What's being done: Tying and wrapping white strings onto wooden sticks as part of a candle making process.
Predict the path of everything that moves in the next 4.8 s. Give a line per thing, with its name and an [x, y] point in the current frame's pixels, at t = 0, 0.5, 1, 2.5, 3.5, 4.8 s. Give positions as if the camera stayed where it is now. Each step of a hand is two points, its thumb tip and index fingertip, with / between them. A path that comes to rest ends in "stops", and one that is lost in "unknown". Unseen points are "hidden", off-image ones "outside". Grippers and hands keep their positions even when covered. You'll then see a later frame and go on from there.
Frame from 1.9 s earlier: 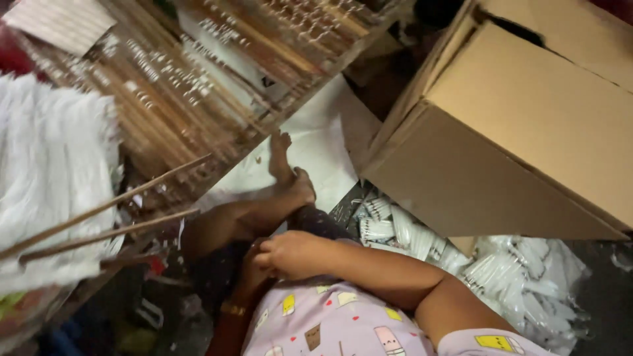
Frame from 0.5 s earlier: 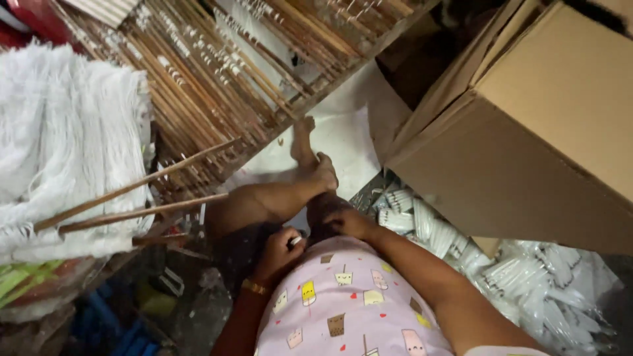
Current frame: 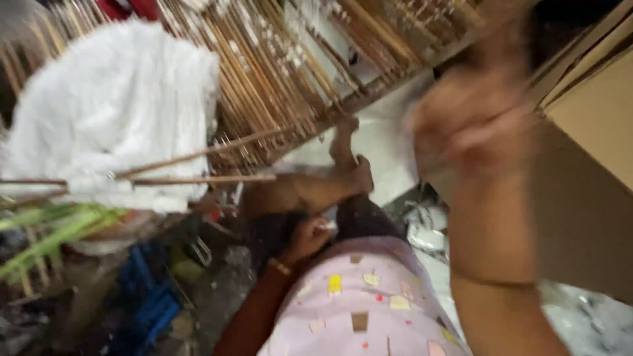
bundle of white string loops: [327, 226] [336, 226] [347, 225] [231, 337] [218, 342] outside
left hand: [332, 234]/[328, 229] [330, 225]/[334, 224] [344, 215]/[349, 209] outside outside outside
right hand: [464, 132]/[476, 62] [435, 193]/[413, 117] [343, 224]/[341, 217] [223, 340]/[223, 339] [204, 345]/[208, 343] outside

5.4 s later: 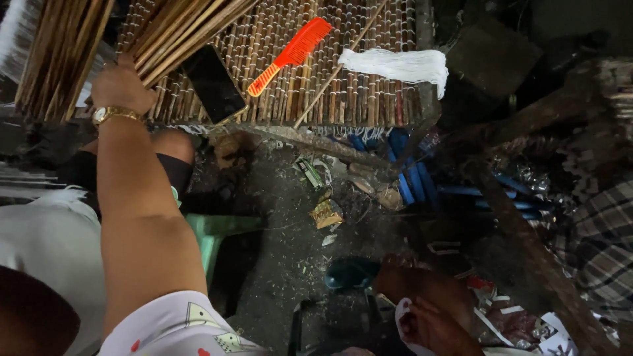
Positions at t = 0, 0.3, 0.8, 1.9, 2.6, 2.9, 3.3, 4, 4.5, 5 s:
bundle of white string loops: [403, 318] [403, 320] [405, 320] [408, 326] outside outside outside outside outside outside
bundle of wooden sticks: [186, 34] [184, 36] [183, 38] outside hidden outside outside outside stops
left hand: [159, 96]/[122, 65] [159, 96]/[121, 65] [159, 95]/[119, 62] [195, 31]/[153, 18] outside outside outside outside outside outside
right hand: [411, 303]/[405, 303] [410, 303]/[405, 305] [412, 305]/[406, 303] [427, 297]/[418, 295] outside outside outside outside outside outside

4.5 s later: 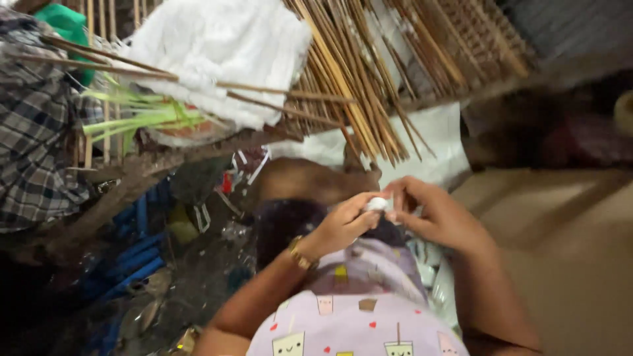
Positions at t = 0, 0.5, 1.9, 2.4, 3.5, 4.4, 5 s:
bundle of white string loops: [377, 205] [338, 160] [279, 161] [359, 187] [364, 173] [353, 170] [352, 172]
long wooden stick: hidden [400, 71] [321, 154] [294, 171] [307, 148] [311, 145] [312, 141]
left hand: [377, 217]/[385, 197] [338, 162]/[344, 154] [185, 149]/[200, 141] [313, 172]/[312, 167] [338, 164]/[347, 149] [322, 160]/[326, 151] [327, 156]/[336, 153]
right hand: [394, 205]/[390, 193] [428, 122]/[426, 112] [530, 164]/[530, 170] [375, 184]/[370, 170] [381, 159]/[376, 157] [374, 161]/[376, 155] [382, 155]/[379, 150]

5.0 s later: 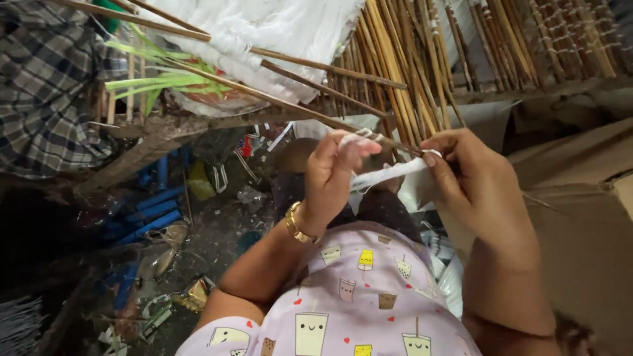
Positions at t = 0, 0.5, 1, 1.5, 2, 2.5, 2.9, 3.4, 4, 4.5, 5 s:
bundle of white string loops: [391, 173] [403, 177] [400, 177] [400, 175] [403, 176] [396, 177] [394, 168] [424, 172] [450, 165] [439, 186] [428, 166]
long wooden stick: [351, 130] [354, 139] [355, 142] [365, 133] [392, 146] [384, 139] [365, 130] [365, 108] [391, 76] [373, 96] [369, 135]
left hand: [366, 151]/[376, 147] [411, 185]/[401, 170] [381, 162]/[384, 173] [375, 155]/[380, 155] [343, 144]/[352, 134] [349, 143]/[368, 141] [300, 127]/[308, 132] [276, 134]/[291, 144] [344, 173]/[344, 144] [326, 131]/[333, 94] [399, 172]/[415, 160]
right hand: [430, 159]/[427, 151] [427, 162]/[419, 153] [437, 167]/[419, 153] [437, 166]/[423, 147] [442, 164]/[423, 145] [434, 159]/[412, 140] [431, 154]/[413, 143] [488, 140]/[473, 132] [543, 125]/[532, 110] [520, 155]/[508, 134] [449, 163]/[436, 142]

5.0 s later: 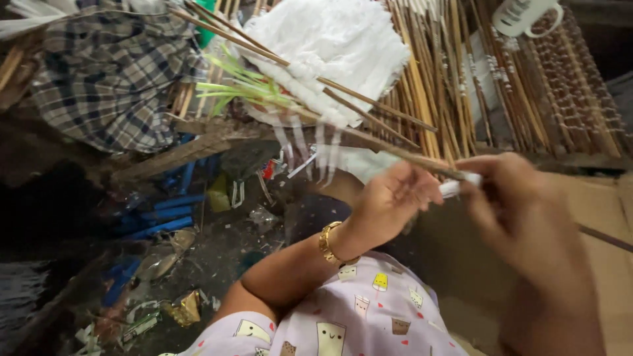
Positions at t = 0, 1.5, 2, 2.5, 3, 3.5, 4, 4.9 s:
bundle of white string loops: [453, 187] [417, 187] [425, 192] [415, 193] [411, 199] [413, 195] [421, 190] hidden
long wooden stick: [405, 155] [321, 121] [328, 118] [319, 121] [326, 119] [323, 120] [320, 116] hidden
left hand: [429, 185]/[442, 180] [389, 168]/[395, 166] [420, 180]/[417, 181] [399, 169]/[411, 167] [391, 169]/[401, 159] [398, 176]/[404, 156] [384, 164]/[374, 155] [313, 150]/[327, 172]
right hand: [471, 186]/[462, 168] [457, 173]/[449, 169] [458, 173]/[453, 171] [441, 173]/[453, 178] [442, 172]/[456, 178] [445, 174]/[463, 174] [464, 176]/[445, 152] unknown

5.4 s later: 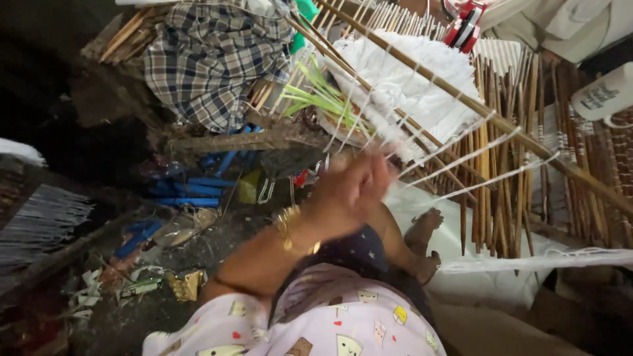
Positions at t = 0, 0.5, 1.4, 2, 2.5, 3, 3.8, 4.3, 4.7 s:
bundle of white string loops: hidden [534, 258] [482, 244] [489, 228] [487, 228] [493, 224] [480, 233] [487, 224] [460, 224]
long wooden stick: hidden [480, 141] [369, 130] [376, 121] [356, 114] [354, 106] [367, 103] [354, 106] [367, 97]
left hand: [393, 187]/[397, 163] [437, 186]/[443, 169] [403, 154]/[413, 141] [477, 208]/[492, 213] [488, 214]/[497, 215] [491, 222]/[498, 218] [468, 207]/[478, 192] [449, 186]/[450, 198] [401, 151]/[425, 153]

